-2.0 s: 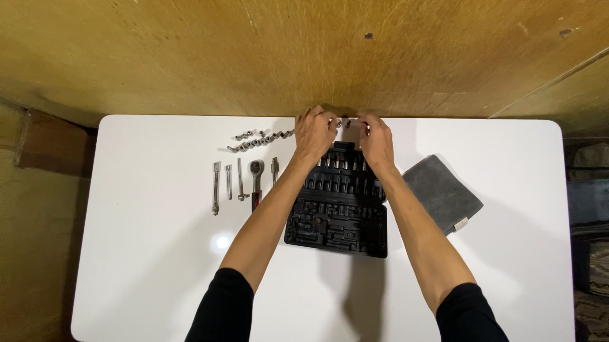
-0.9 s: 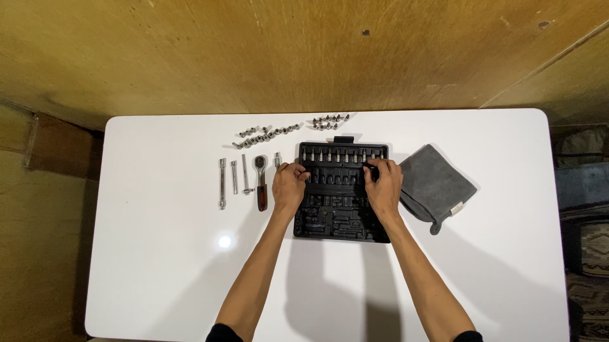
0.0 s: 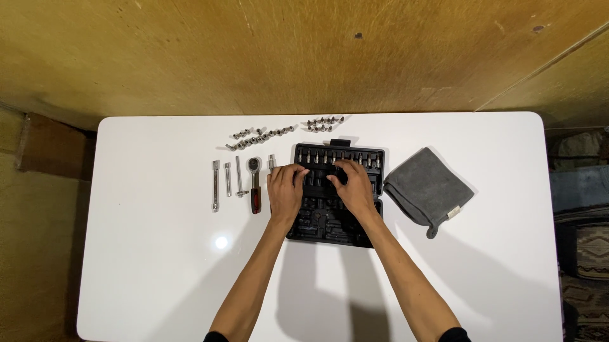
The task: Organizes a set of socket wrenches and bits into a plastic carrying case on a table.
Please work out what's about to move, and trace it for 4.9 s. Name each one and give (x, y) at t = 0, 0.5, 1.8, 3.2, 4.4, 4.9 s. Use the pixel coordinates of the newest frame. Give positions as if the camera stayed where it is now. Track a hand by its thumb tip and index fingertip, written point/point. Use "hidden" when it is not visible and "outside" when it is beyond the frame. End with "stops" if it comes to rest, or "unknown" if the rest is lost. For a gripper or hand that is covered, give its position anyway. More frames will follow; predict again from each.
left hand: (306, 169)/(302, 171) (331, 157)/(328, 157) (314, 156)/(311, 154) (350, 129)/(349, 128) (302, 153)/(300, 152) (302, 164)/(301, 150)
right hand: (329, 175)/(335, 163) (330, 160)/(330, 150) (326, 165)/(325, 155) (367, 128)/(363, 121) (324, 153)/(331, 152) (328, 160)/(332, 156)

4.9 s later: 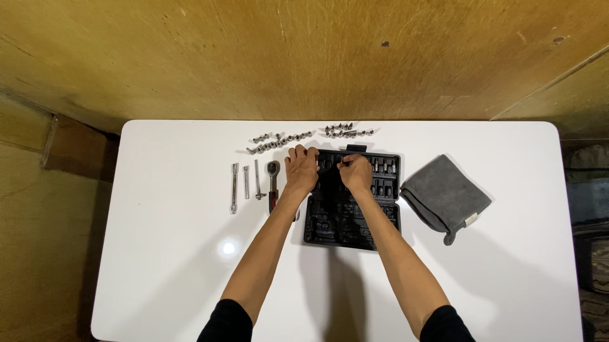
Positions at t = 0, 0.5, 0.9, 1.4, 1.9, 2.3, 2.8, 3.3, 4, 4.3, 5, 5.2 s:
chrome bit socket: (343, 164) (343, 161) (367, 146) (386, 131) (378, 118) (375, 120) (371, 122) (371, 122) (371, 122) (371, 122) hidden hidden
chrome bit socket: hidden (316, 159) (322, 148) (365, 129) (368, 117) (365, 122) (365, 122) (365, 122) (365, 122) (365, 122) hidden hidden
chrome bit socket: hidden hidden hidden hidden hidden hidden hidden hidden hidden (364, 160) (390, 130) (391, 126)
chrome bit socket: hidden hidden hidden hidden hidden hidden hidden hidden hidden (349, 161) (380, 129) (380, 125)
left hand: (316, 167)/(315, 153) (318, 161)/(317, 152) (326, 151)/(322, 139) (360, 125)/(364, 124) (360, 118)/(365, 117) (356, 120)/(361, 116) (349, 166)/(349, 154) (348, 165)/(348, 154) (344, 166)/(346, 159) (349, 159)/(347, 153) (378, 134)/(381, 118) (377, 133)/(378, 118)
right hand: (340, 164)/(345, 161) (340, 161)/(344, 158) (362, 146)/(367, 141) (387, 134)/(384, 127) (382, 122)/(378, 112) (386, 127)/(383, 116) (363, 166)/(363, 154) (363, 170)/(360, 154) (359, 170)/(358, 165) (361, 162)/(364, 156) (393, 138)/(395, 120) (393, 139)/(393, 121)

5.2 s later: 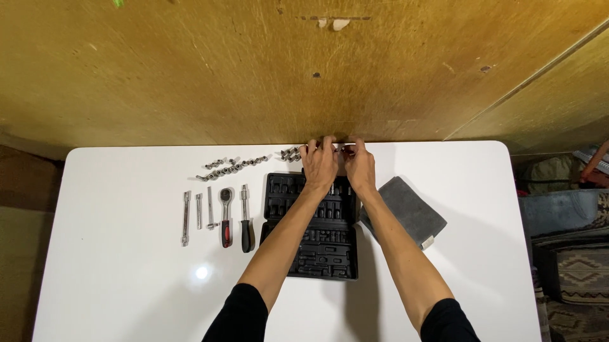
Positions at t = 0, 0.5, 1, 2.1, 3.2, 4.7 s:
chrome bit socket: hidden hidden (334, 183) (342, 182) (350, 152) (345, 153)
chrome bit socket: hidden hidden (325, 184) (323, 184) (340, 151) (337, 153)
left hand: (334, 154)/(334, 141) (331, 172)/(330, 168) (322, 192)/(319, 183) (325, 187)/(323, 180) (337, 152)/(337, 151) (345, 185)/(343, 182)
right hand: (350, 160)/(348, 143) (346, 173)/(346, 160) (336, 195)/(334, 189) (337, 183)/(343, 179) (350, 158)/(356, 144) (356, 193)/(353, 186)

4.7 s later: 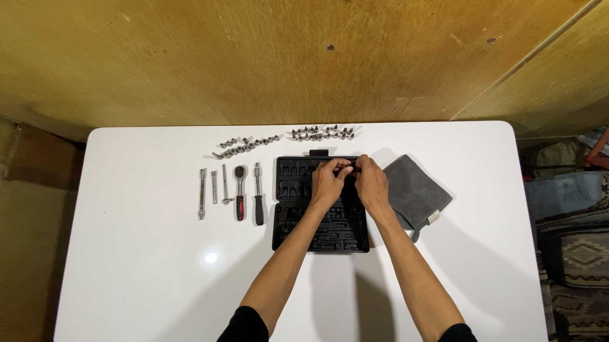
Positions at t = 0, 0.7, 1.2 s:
chrome bit socket: (354, 166) (312, 152) (301, 141)
left hand: (350, 167)/(349, 164) (294, 155)/(296, 152) (293, 148)/(296, 143)
right hand: (361, 175)/(358, 168) (316, 153)/(313, 149) (306, 147)/(306, 138)

